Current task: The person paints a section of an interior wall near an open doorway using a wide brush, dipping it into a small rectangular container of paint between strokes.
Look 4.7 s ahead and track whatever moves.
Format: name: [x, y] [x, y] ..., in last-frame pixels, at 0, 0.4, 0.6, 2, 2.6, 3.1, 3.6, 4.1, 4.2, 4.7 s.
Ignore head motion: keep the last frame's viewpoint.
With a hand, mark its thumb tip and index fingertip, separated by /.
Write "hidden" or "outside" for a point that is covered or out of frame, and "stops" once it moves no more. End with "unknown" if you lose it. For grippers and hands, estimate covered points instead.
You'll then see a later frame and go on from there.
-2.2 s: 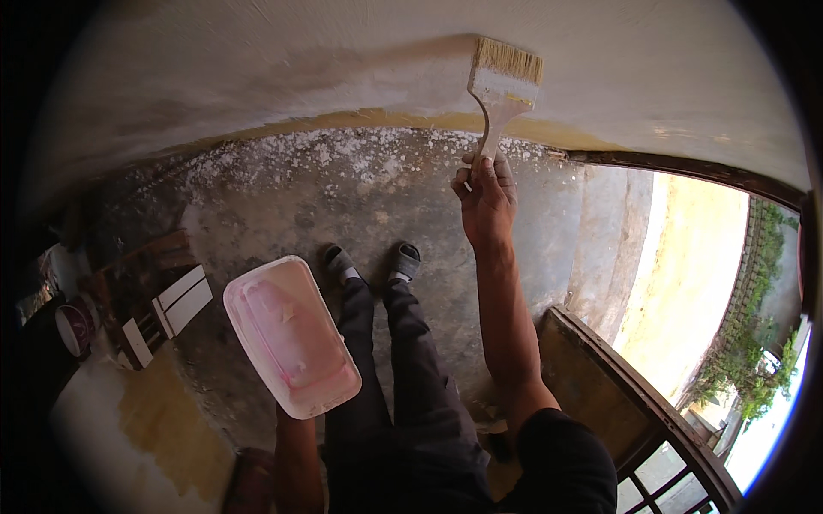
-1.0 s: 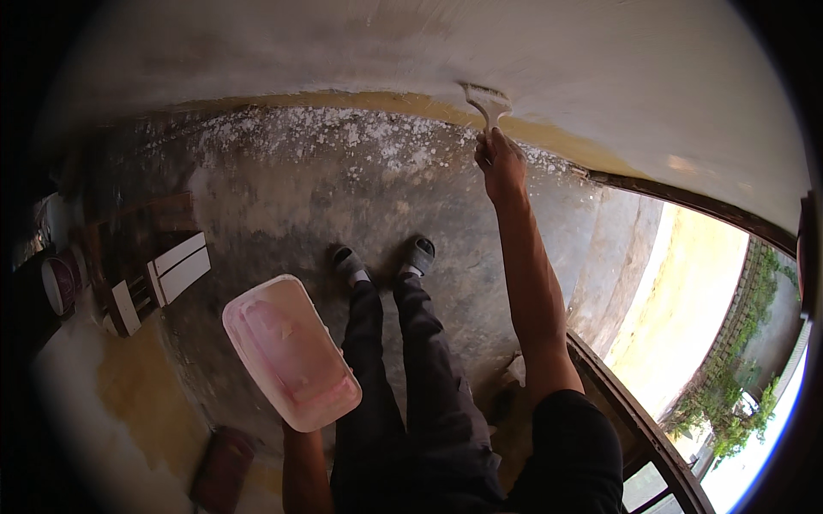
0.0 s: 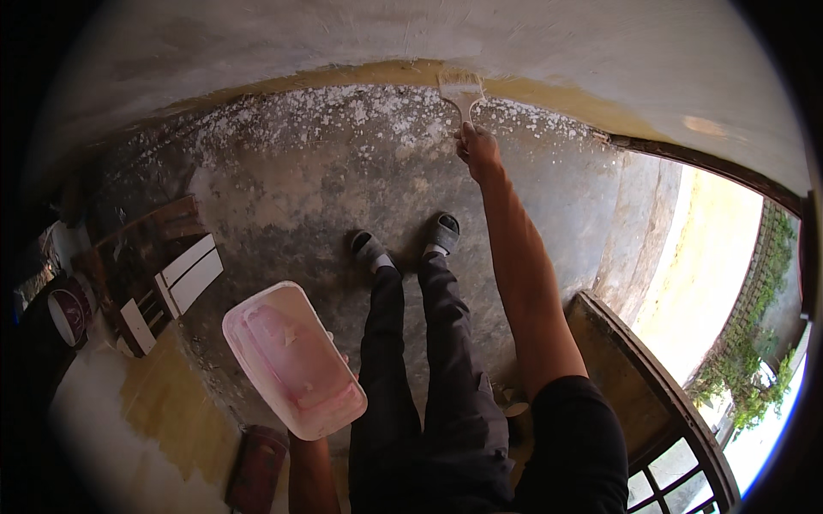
wide paint brush: [462, 98] [482, 65] [508, 54] [504, 55] [460, 88] [479, 82] [467, 70] [457, 67] [457, 64] [489, 83]
pink rectangular plastic paint container: [294, 360] hidden hidden [272, 360] [295, 361] [313, 359] [297, 359] [255, 354] [252, 351] [245, 343]
right hand: [466, 121]/[459, 130] [489, 85]/[477, 92] [510, 103]/[492, 106] [525, 109]/[511, 96] [466, 125]/[461, 122] [485, 132]/[475, 127] [465, 107]/[457, 103] [459, 94]/[450, 92] [456, 104]/[449, 98] [484, 98]/[475, 113]

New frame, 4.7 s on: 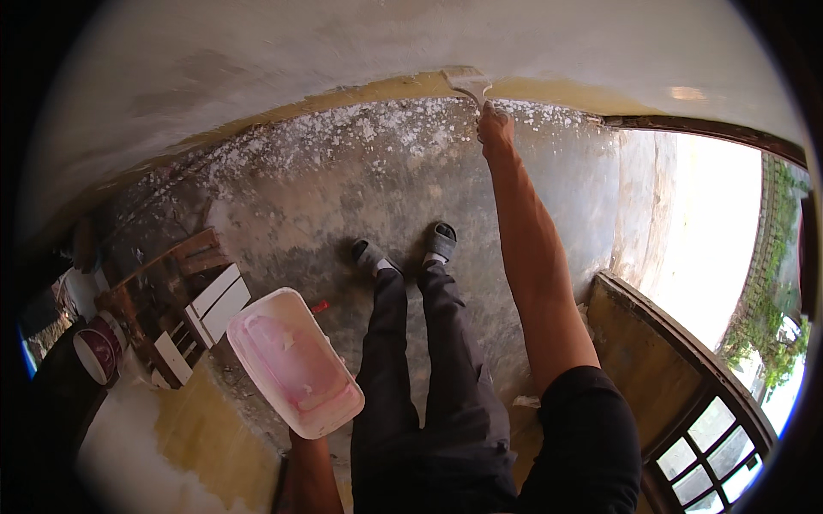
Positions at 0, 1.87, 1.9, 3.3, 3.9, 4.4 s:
wide paint brush: [472, 87] [508, 89] [505, 93] [438, 103] [487, 48] [432, 77]
pink rectangular plastic paint container: [294, 362] hidden hidden [353, 360] [294, 363] [291, 354]
right hand: [470, 102]/[465, 117] [510, 109]/[505, 121] [507, 114]/[503, 126] [448, 113]/[445, 126] [497, 97]/[473, 97] [438, 105]/[431, 116]

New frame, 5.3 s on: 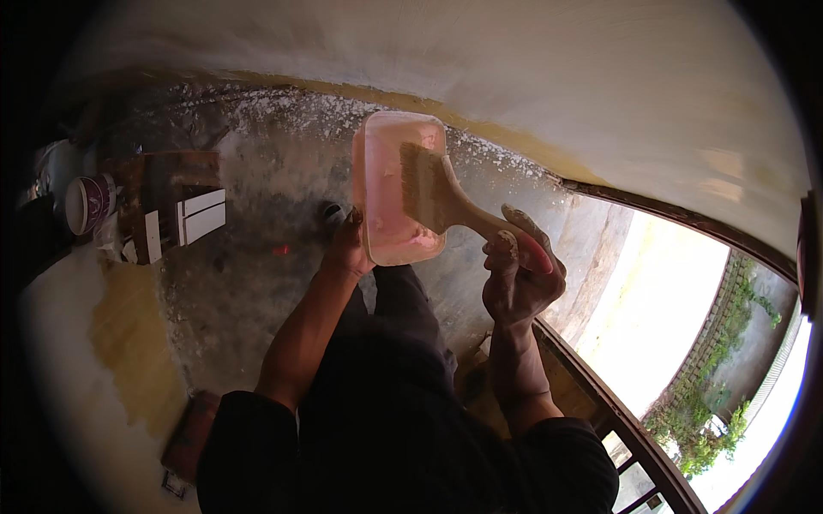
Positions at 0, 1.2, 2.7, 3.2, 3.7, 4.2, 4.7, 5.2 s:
wide paint brush: [460, 206] [554, 239] [523, 248] [543, 239] [536, 202] [485, 182] [438, 131] [438, 101]
pink rectangular plastic paint container: [400, 188] [467, 204] [476, 200] [483, 208] [475, 195] [354, 195] [267, 216] [250, 210]
left hand: [364, 202]/[399, 187] [419, 228]/[456, 190] [421, 214]/[456, 185] [427, 218]/[472, 183] [426, 206]/[467, 181] [306, 227]/[333, 196] [239, 209]/[268, 196] [226, 199]/[251, 193]
right hand: [494, 233]/[504, 212] [577, 235]/[589, 229] [604, 257]/[578, 245] [544, 286]/[568, 273] [523, 270]/[527, 262] [535, 222]/[523, 210] [427, 152]/[431, 154] [425, 114]/[428, 121]

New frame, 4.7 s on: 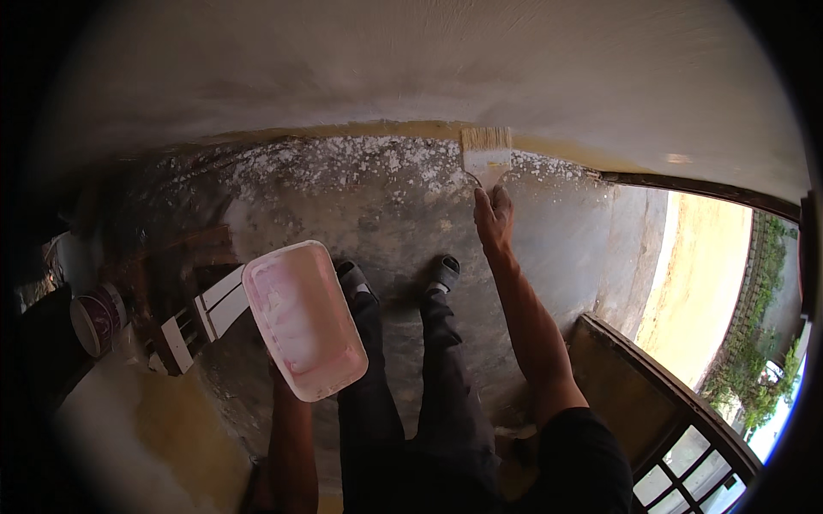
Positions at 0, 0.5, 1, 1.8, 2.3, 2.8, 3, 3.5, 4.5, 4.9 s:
wide paint brush: [486, 163] [470, 122] [491, 125] [485, 158] [512, 146] [482, 121] [529, 107] [482, 109] [482, 98] [449, 129]
pink rectangular plastic paint container: [305, 321] [280, 309] hidden hidden hidden hidden hidden hidden hidden hidden
left hand: [267, 323]/[298, 294] [247, 306]/[275, 287] unknown
right hand: [479, 194]/[484, 194] [459, 142]/[463, 149] [485, 153]/[482, 163] [485, 173]/[482, 179] [510, 176]/[501, 184] [490, 139]/[482, 142] [549, 151]/[531, 152] [474, 144]/[466, 149] [474, 136]/[463, 140] [450, 147]/[443, 159]

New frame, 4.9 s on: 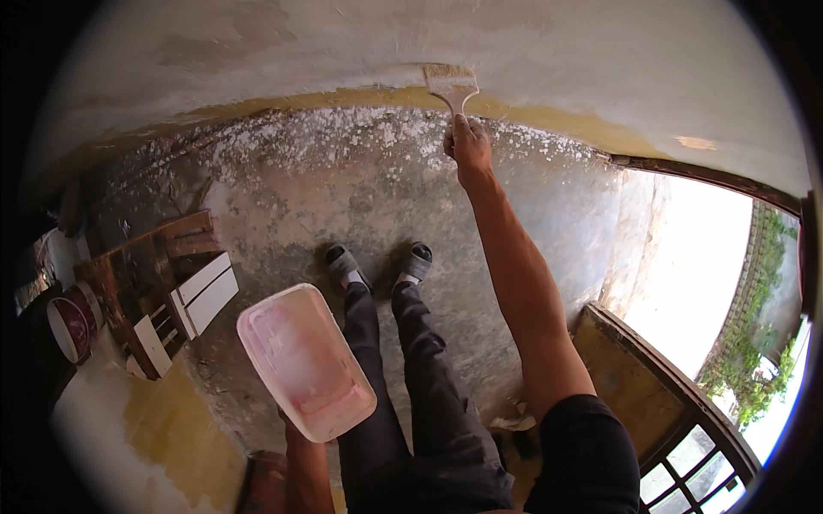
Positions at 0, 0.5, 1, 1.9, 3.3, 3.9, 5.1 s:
wide paint brush: [454, 93] [539, 15] [435, 106] [470, 109] [588, 93] [527, 158] hidden
right hand: [455, 113]/[447, 127] [528, 75]/[495, 78] [443, 119]/[432, 130] [476, 129]/[468, 142] [601, 132]/[580, 140] [528, 176]/[521, 186] unknown

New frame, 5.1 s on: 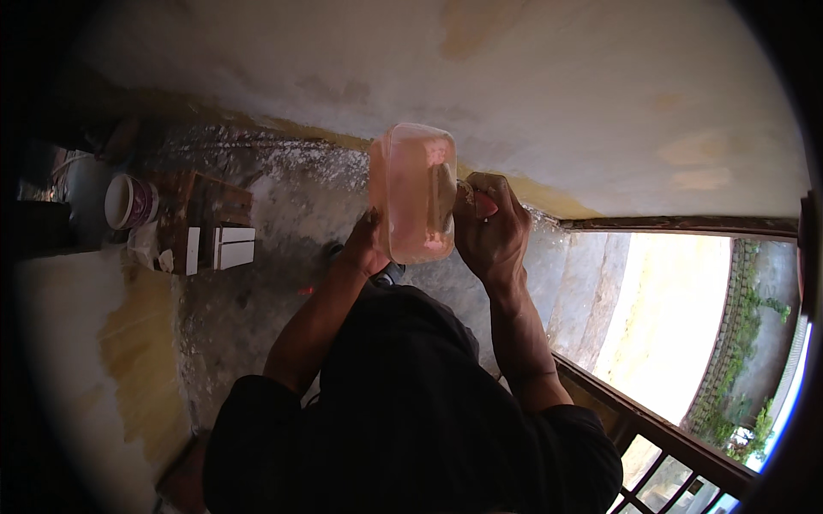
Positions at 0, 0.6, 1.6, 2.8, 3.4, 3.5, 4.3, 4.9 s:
wide paint brush: [458, 194] [456, 228] [466, 163] [364, 187] [429, 137] [430, 137] [430, 152] [434, 134]
pink rectangular plastic paint container: [413, 194] [432, 199] [434, 194] [286, 185] hidden hidden hidden hidden
left hand: [377, 210]/[412, 186] [397, 209]/[430, 196] [395, 193]/[432, 183] [253, 184]/[282, 181] unknown
right hand: [465, 189]/[473, 183] [464, 219]/[463, 223] [477, 213]/[479, 193] [360, 233]/[355, 208] [413, 149]/[418, 157] [414, 148]/[418, 156] [418, 168]/[417, 174] [434, 143]/[431, 150]

